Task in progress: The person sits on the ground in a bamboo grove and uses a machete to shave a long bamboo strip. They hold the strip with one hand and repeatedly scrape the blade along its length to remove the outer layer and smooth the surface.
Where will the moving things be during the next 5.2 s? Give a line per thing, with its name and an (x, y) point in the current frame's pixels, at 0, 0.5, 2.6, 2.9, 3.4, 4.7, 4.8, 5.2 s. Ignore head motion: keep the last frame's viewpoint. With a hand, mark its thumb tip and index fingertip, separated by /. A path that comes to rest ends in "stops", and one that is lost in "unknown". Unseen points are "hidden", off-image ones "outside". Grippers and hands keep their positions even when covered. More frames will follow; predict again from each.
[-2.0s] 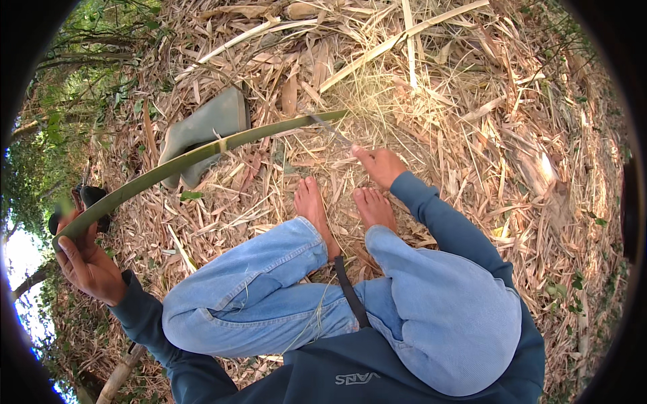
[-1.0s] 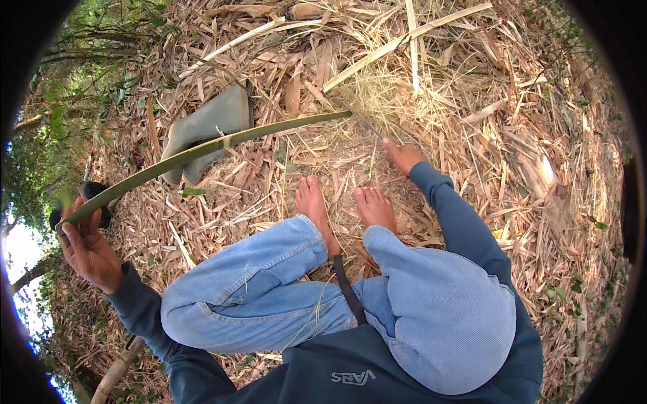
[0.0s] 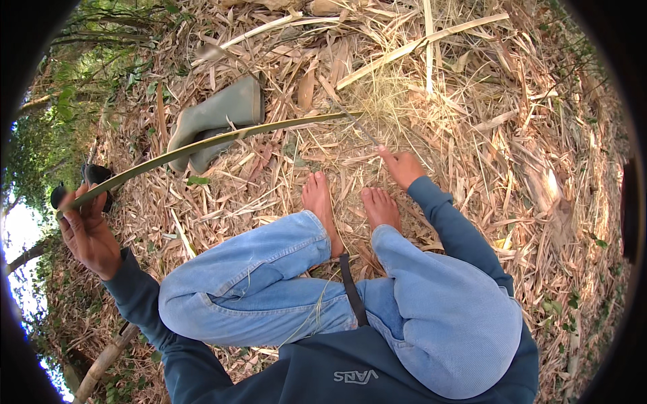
long green-backed bamboo strip: (209, 141) (192, 141) (135, 178) (134, 176) (137, 181) (151, 156) (150, 157) (162, 167)
machete with wooden handle: (367, 133) (398, 137) (397, 134) (396, 132) (393, 130) (368, 122) (339, 113) (272, 152)
left hand: (67, 220)/(71, 196) (72, 202)/(79, 174) (71, 197)/(80, 170) (72, 194)/(83, 168) (80, 191)/(88, 164) (65, 199)/(63, 176) (66, 198)/(64, 177) (77, 208)/(79, 193)
right hand: (378, 148)/(391, 169) (413, 150)/(417, 172) (409, 143)/(416, 169) (409, 144)/(415, 169) (409, 144)/(416, 168) (383, 142)/(387, 163) (359, 141)/(365, 161) (298, 178)/(314, 183)

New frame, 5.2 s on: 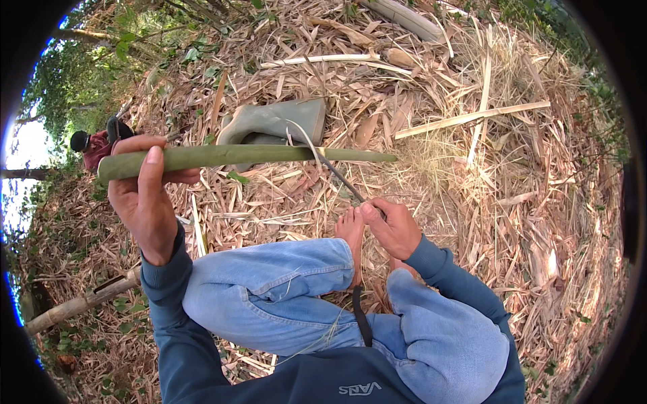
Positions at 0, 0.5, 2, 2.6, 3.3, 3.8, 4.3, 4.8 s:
long green-backed bamboo strip: (263, 154) (270, 162) (275, 159) (276, 161) (282, 158) (280, 151) (285, 149) (279, 154)
machete with wooden handle: (342, 179) (333, 189) (341, 182) (338, 189) (375, 170) (373, 171) (343, 174) (334, 179)
left hand: (148, 148)/(154, 134) (148, 165)/(156, 151) (141, 175)/(158, 168) (141, 176)/(161, 169) (142, 162)/(160, 165) (135, 147)/(165, 129) (144, 143)/(171, 138) (141, 148)/(166, 141)
right hand: (363, 209)/(366, 218) (366, 218)/(368, 228) (370, 215)/(371, 227) (369, 222)/(374, 223) (393, 192)/(396, 208) (392, 197)/(391, 216) (368, 210)/(371, 222) (371, 210)/(376, 218)

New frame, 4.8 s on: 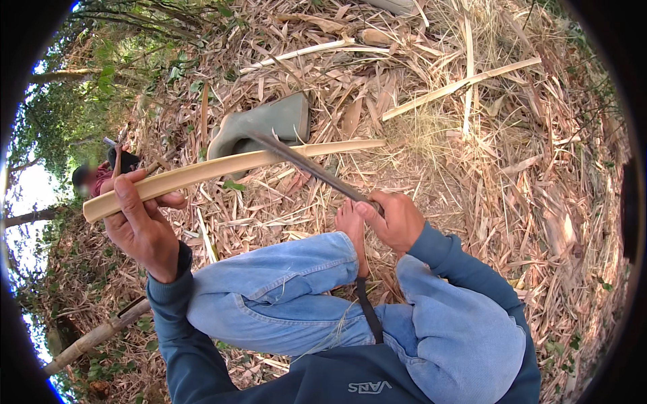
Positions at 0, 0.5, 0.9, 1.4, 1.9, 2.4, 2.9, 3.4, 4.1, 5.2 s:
long green-backed bamboo strip: (248, 161) (260, 156) (263, 153) (251, 169) (252, 172) (256, 169) (255, 169) (257, 166) (259, 157) (242, 148)
machete with wooden handle: (321, 174) (364, 154) (401, 155) (336, 177) (352, 169) (335, 181) (338, 182) (349, 178) (385, 161) (418, 173)
left hand: (117, 181)/(141, 169) (117, 173)/(140, 164) (116, 173)/(141, 164) (119, 213)/(144, 188) (125, 222)/(153, 194) (122, 218)/(146, 189) (113, 218)/(140, 184) (113, 208)/(140, 175) (112, 192)/(137, 165) (102, 170)/(121, 144)
right hand: (362, 201)/(373, 207) (383, 181)/(393, 199) (415, 174)/(425, 200) (369, 198)/(376, 212) (372, 200)/(380, 214) (372, 209)/(378, 214) (373, 205)/(375, 212) (375, 202)/(383, 214) (396, 172)/(404, 193) (376, 214)/(379, 203)

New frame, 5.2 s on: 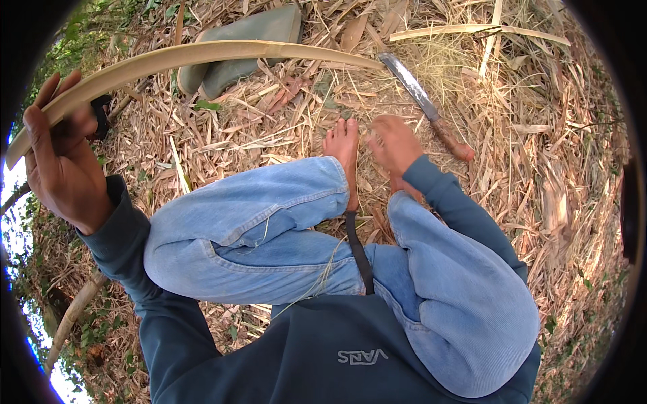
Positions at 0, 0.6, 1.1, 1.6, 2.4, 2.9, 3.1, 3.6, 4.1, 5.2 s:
long green-backed bamboo strip: (207, 52) (181, 54) (157, 67) (99, 98) (116, 79) (116, 76) (116, 76) (116, 77) (118, 75) (125, 83)
left hand: (31, 121)/(57, 80) (28, 123)/(56, 73) (29, 127)/(57, 78) (46, 91)/(84, 56) (49, 73)/(90, 35) (50, 76)/(90, 38) unknown
right hand: (371, 140)/(374, 129) (343, 151)/(343, 132) (364, 127)/(365, 114) unknown

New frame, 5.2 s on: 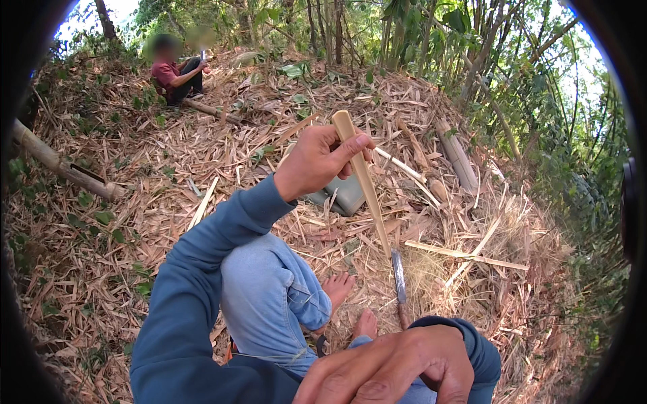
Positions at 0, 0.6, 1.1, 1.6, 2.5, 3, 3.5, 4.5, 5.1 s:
long green-backed bamboo strip: (368, 188) (363, 185) (362, 185) (363, 185) (360, 183) (361, 185) (363, 187) (361, 197) (382, 224)
left hand: (365, 138)/(370, 147) (362, 138)/(366, 146) (359, 137)/(365, 146) (359, 137)/(364, 146) (358, 137)/(364, 146) (358, 136)/(363, 145) (366, 142)/(369, 150) (381, 148)/(387, 151) (397, 162)/(408, 159)
right hand: outside outside outside outside outside outside/(321, 399) (341, 341)/(333, 338) (405, 245)/(400, 242) (378, 264)/(377, 261)

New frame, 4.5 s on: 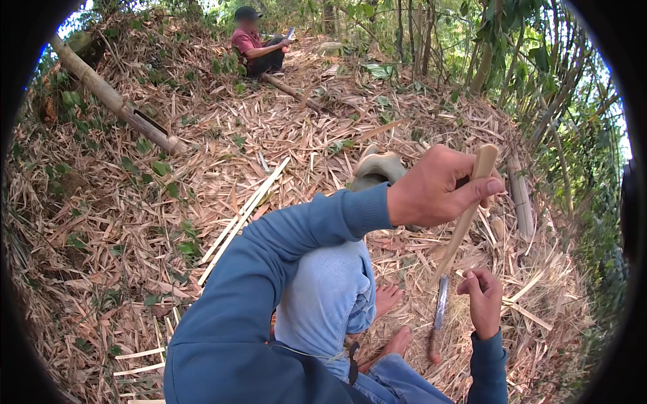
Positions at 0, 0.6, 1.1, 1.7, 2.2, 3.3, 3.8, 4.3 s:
long green-backed bamboo strip: (462, 225) (461, 253) (470, 257) (513, 256) (534, 251) (417, 252) (425, 257) (424, 246)
machete with wooden handle: (439, 315) (439, 315) (439, 315) (439, 315) (439, 315) (437, 316) (438, 316) (457, 319)
left hand: (494, 187)/(493, 188) (512, 208)/(515, 205) (514, 211)/(516, 195) (474, 252)/(480, 229) (458, 257)/(457, 249) (392, 237)/(376, 238) (400, 245)/(392, 242) (396, 233)/(404, 230)
right hand: (468, 276)/(463, 272) (436, 288)/(435, 284) (443, 286)/(438, 287) (535, 252)/(520, 250) (553, 254)/(545, 258) (435, 334)/(447, 331) (429, 337)/(438, 333) (451, 337)/(442, 341)

